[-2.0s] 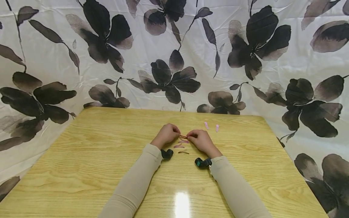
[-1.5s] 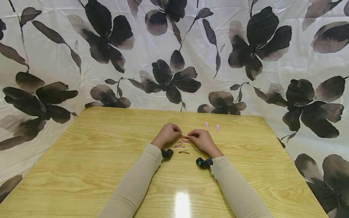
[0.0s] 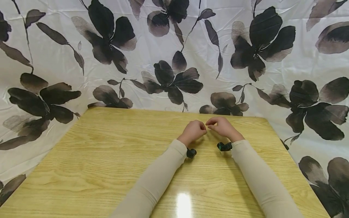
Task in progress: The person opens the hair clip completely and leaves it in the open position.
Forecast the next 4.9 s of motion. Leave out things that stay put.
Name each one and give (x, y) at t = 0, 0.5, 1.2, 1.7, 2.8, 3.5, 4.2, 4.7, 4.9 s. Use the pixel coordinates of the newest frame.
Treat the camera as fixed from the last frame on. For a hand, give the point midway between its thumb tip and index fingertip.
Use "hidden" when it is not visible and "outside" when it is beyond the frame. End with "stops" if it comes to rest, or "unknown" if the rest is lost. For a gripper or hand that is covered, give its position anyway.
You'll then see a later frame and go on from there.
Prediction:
pink snap hair clip: (219, 129) (219, 129) (219, 129) (219, 129) (220, 130) (219, 132) (213, 131) (205, 132) (202, 132)
left hand: (200, 131) (206, 131) (211, 134) (213, 135) (210, 131) (209, 133) (204, 132) (196, 132) (193, 132)
right hand: (201, 125) (206, 123) (212, 125) (213, 126) (214, 129) (215, 130) (210, 128) (202, 130) (199, 131)

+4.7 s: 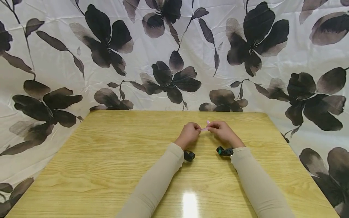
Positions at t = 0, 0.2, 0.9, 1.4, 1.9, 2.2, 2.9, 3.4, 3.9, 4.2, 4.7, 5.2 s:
pink snap hair clip: (204, 129) (201, 129) (194, 131) (191, 131) (190, 131) (190, 132) (190, 133) (190, 133) (190, 133) (190, 133) (190, 136) (191, 139)
left hand: (196, 130) (193, 130) (185, 130) (183, 130) (183, 131) (183, 131) (182, 133) (182, 133) (182, 133) (181, 133) (181, 136) (182, 140)
right hand: (201, 128) (199, 128) (191, 130) (189, 130) (188, 131) (188, 131) (188, 132) (188, 132) (188, 131) (188, 132) (188, 135) (189, 138)

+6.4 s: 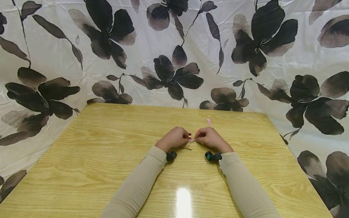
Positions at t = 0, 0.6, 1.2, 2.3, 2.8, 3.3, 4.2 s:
left hand: (184, 140) (184, 139) (185, 138) (194, 130) (201, 126) (202, 124) (204, 124)
right hand: (190, 138) (190, 138) (191, 136) (199, 121) (204, 116) (203, 117) (203, 118)

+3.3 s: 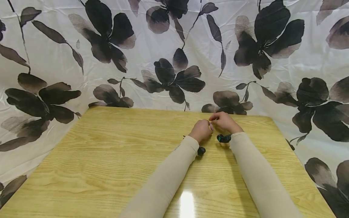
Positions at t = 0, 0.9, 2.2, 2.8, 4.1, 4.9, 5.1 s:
pink snap hair clip: (211, 127) hidden (214, 127) (214, 126) (202, 131) (193, 135) (192, 136)
left hand: (204, 128) (206, 128) (205, 129) (204, 127) (192, 131) (184, 135) (183, 135)
right hand: (205, 121) (205, 122) (210, 126) (211, 125) (198, 131) (190, 134) (189, 134)

